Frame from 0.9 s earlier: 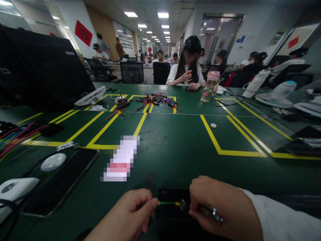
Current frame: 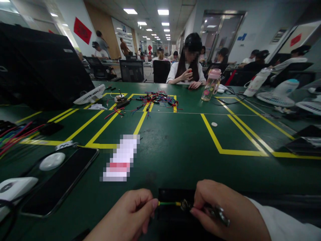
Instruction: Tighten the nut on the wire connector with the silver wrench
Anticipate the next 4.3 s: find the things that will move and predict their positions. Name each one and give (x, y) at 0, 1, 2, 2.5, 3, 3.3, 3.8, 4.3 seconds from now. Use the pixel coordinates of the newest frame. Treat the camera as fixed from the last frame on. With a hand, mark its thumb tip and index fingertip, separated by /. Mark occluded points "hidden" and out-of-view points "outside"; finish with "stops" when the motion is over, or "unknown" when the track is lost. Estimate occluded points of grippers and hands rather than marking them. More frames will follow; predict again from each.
silver wrench: (213, 211) (213, 210) (212, 205) (208, 205) (214, 209) (212, 216) (209, 205) (211, 211)

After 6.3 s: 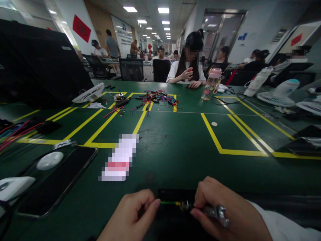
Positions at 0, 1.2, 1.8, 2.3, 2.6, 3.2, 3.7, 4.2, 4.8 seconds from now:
silver wrench: (211, 212) (211, 211) (210, 205) (209, 212) (209, 212) (209, 203) (209, 211) (208, 211) (215, 211)
right hand: (201, 209)/(200, 213) (200, 208)/(200, 213) (200, 208)/(199, 209) (197, 211)/(200, 213) (199, 213)/(198, 215) (197, 205)/(198, 208) (194, 210)/(201, 214) (197, 215)/(196, 216) (201, 210)/(202, 215)

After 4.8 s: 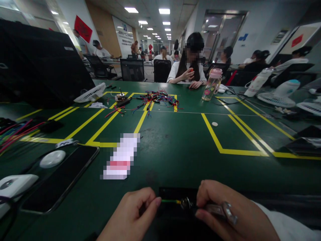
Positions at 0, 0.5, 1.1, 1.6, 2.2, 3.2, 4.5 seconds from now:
silver wrench: (215, 209) (209, 209) (212, 208) (209, 210) (214, 204) (207, 208) (206, 210)
right hand: (201, 208)/(202, 213) (200, 212)/(197, 214) (199, 206)/(201, 210) (199, 210)/(195, 213) (200, 202)/(201, 205) (198, 211)/(195, 214) (197, 214)/(194, 217)

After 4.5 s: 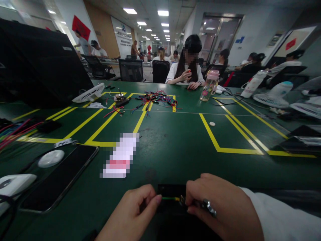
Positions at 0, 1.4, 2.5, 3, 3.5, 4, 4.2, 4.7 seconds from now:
silver wrench: (203, 204) (203, 203) (207, 202) (202, 200) (205, 203) (207, 192) (208, 195) (205, 201)
right hand: (195, 209)/(192, 211) (192, 203)/(193, 208) (193, 202)/(195, 207) (192, 199)/(192, 202) (194, 203)/(194, 207) (196, 197)/(196, 201) (195, 195)/(197, 201) (193, 202)/(195, 206)

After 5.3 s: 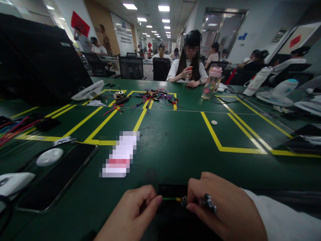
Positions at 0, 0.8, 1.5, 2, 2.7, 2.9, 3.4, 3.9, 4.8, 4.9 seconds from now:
silver wrench: (204, 202) (213, 199) (206, 203) (205, 197) (207, 201) (207, 202) (205, 198) (210, 195) (206, 200) (206, 200)
right hand: (194, 204)/(194, 207) (200, 198)/(200, 203) (195, 203)/(195, 206) (198, 201)/(197, 203) (196, 204)/(195, 205) (195, 205)/(195, 206) (195, 204)/(195, 207) (195, 196)/(198, 200) (194, 204)/(195, 206) (195, 205)/(195, 206)

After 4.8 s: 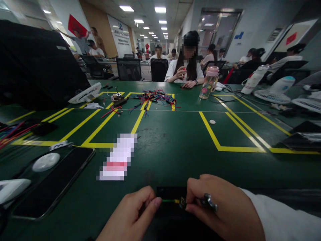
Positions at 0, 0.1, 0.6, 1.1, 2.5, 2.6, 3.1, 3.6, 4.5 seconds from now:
silver wrench: (204, 202) (204, 202) (211, 189) (210, 203) (207, 186) (210, 185) (209, 205) (211, 205) (209, 202)
right hand: (192, 206)/(193, 208) (193, 207)/(193, 209) (199, 196)/(199, 199) (196, 201)/(196, 206) (195, 193)/(196, 200) (198, 188)/(199, 198) (198, 205)/(196, 210) (198, 209)/(194, 212) (197, 207)/(196, 208)

